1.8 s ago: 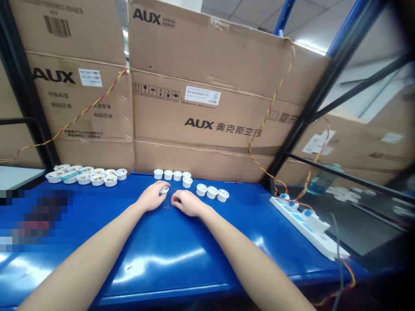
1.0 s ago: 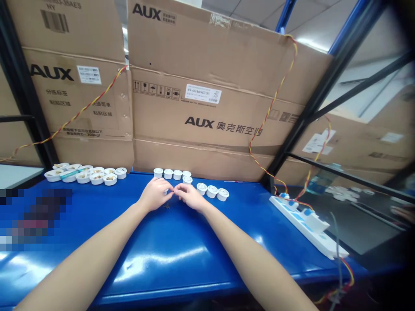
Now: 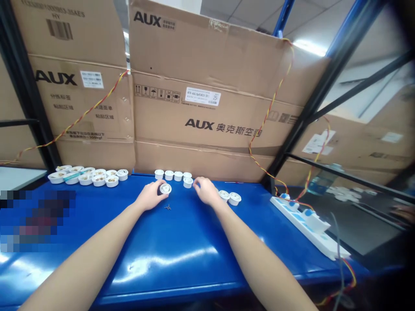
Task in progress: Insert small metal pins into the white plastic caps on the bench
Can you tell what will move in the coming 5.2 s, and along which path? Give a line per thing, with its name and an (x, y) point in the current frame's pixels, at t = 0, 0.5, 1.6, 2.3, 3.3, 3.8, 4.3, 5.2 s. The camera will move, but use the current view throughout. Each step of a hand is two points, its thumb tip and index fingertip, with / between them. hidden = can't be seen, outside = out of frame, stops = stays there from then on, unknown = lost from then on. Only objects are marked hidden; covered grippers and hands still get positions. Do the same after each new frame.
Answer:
white plastic cap: (165, 188) (172, 190) (176, 191) (178, 189) (199, 190) (210, 191) stops
white plastic cap: (188, 182) (188, 182) hidden hidden (187, 182) (165, 191) stops
left hand: (168, 193)/(168, 185) (172, 196)/(176, 186) (177, 197)/(178, 186) (177, 196)/(178, 183) (163, 187)/(166, 184) (165, 194)/(174, 187) (167, 195)/(172, 180) (174, 192)/(172, 194)
right hand: (194, 185)/(193, 187) (177, 190)/(176, 190) (175, 190)/(180, 188) (177, 188)/(177, 184) (190, 191)/(189, 179) (174, 204)/(169, 203) (170, 204)/(169, 206) (175, 191)/(175, 193)

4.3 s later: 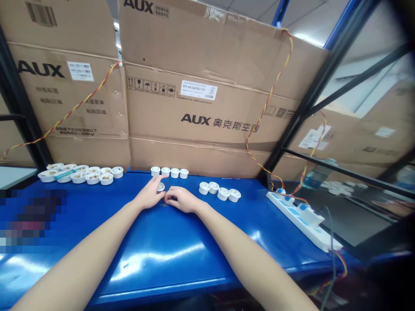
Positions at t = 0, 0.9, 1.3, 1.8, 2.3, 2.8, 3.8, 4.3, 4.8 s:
white plastic cap: (160, 187) (160, 186) (160, 186) (165, 185) (169, 187) (171, 187) hidden hidden (201, 186)
white plastic cap: (184, 174) (184, 174) (184, 174) (184, 174) (184, 174) (184, 174) (184, 174) (181, 176) (156, 186)
left hand: (163, 192)/(168, 177) (170, 190)/(168, 191) (166, 192)/(166, 180) (163, 191)/(169, 180) (167, 192)/(173, 181) (172, 191)/(175, 180) (154, 181)/(157, 177) (158, 183)/(161, 177) (159, 191)/(166, 185)
right hand: (167, 202)/(165, 204) (171, 189)/(171, 191) (174, 186)/(174, 189) (173, 186)/(172, 187) (173, 186)/(172, 188) (174, 182)/(173, 179) (190, 184)/(191, 174) (181, 186)/(183, 177) (170, 205)/(164, 205)

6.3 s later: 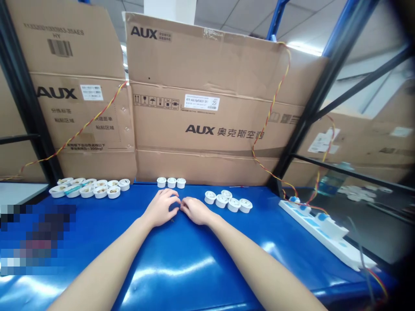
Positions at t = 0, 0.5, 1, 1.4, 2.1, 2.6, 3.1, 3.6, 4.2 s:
white plastic cap: hidden hidden (165, 197) (168, 198) (175, 202) (182, 197) (199, 197) (204, 198) (209, 199)
white plastic cap: (181, 182) (181, 182) (181, 182) (181, 182) (181, 182) (181, 182) (181, 182) (181, 182) (172, 197)
left hand: (177, 208)/(180, 206) (178, 204)/(179, 204) (172, 203)/(171, 190) (171, 204)/(171, 191) (176, 205)/(181, 196) (177, 205)/(180, 189) (169, 200)/(169, 193) (169, 202)/(170, 200) (167, 204)/(173, 190)
right hand: (181, 206)/(182, 209) (179, 202)/(179, 207) (180, 199)/(181, 203) (181, 199)/(181, 201) (177, 200)/(181, 203) (179, 200)/(180, 192) (197, 196)/(199, 193) (192, 195)/(192, 185) (182, 202)/(178, 188)

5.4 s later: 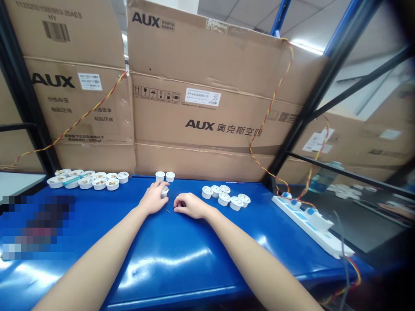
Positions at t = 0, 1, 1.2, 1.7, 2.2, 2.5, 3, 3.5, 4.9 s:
white plastic cap: (165, 191) hidden hidden (163, 190) (173, 193) (174, 196) (175, 196) (175, 194) (203, 191)
left hand: (166, 197)/(171, 185) (175, 197)/(175, 198) (176, 196)/(175, 198) (169, 195)/(167, 182) (173, 200)/(178, 188) (173, 201)/(179, 188) (176, 201)/(181, 191) (178, 201)/(179, 190) (162, 194)/(166, 186)
right hand: (175, 210)/(175, 209) (176, 196)/(176, 199) (176, 196)/(176, 198) (179, 192)/(179, 196) (178, 192)/(178, 193) (179, 193)/(178, 195) (177, 195)/(178, 196) (181, 187)/(181, 191) (170, 185)/(170, 176)

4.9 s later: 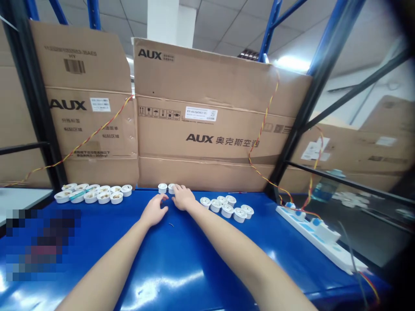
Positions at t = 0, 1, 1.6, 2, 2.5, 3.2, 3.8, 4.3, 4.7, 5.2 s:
white plastic cap: (172, 188) (169, 205) (169, 206) hidden hidden (175, 204) (177, 205) (179, 205) (186, 207) (198, 203)
left hand: (165, 207)/(169, 199) (169, 211)/(174, 200) (173, 216)/(174, 200) (179, 212)/(181, 209) (179, 207)/(180, 209) (176, 210)/(179, 199) (180, 212)/(180, 201) (181, 213)/(182, 200) (172, 208)/(172, 195) (167, 202)/(166, 187)
right hand: (173, 198)/(172, 188) (175, 224)/(175, 224) (182, 216)/(182, 217) (180, 208)/(180, 213) (179, 207)/(180, 210) (181, 204)/(180, 206) (181, 204)/(181, 205) (184, 199)/(183, 197) (182, 208)/(182, 200) (195, 204)/(192, 204)

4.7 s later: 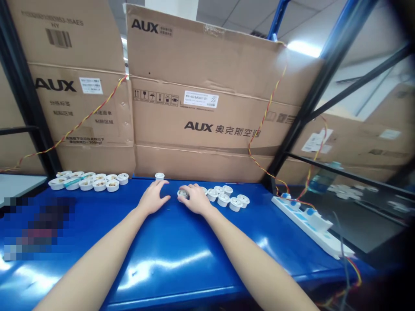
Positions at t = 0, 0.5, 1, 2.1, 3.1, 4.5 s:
white plastic cap: (182, 195) (194, 192) (205, 188) stops
white plastic cap: (160, 176) (161, 177) (165, 185) (168, 195) (173, 195) (170, 196)
small metal pin: hidden (167, 209) hidden (175, 194) hidden hidden
left hand: (169, 196)/(169, 184) (164, 190)/(163, 176) (165, 192)/(166, 181) (175, 195)/(175, 196) (172, 202)/(177, 192) (172, 202)/(171, 193)
right hand: (178, 197)/(179, 188) (192, 193)/(188, 192) (185, 199)/(181, 195) (177, 193)/(177, 197) (178, 196)/(177, 197) (178, 206)/(177, 198)

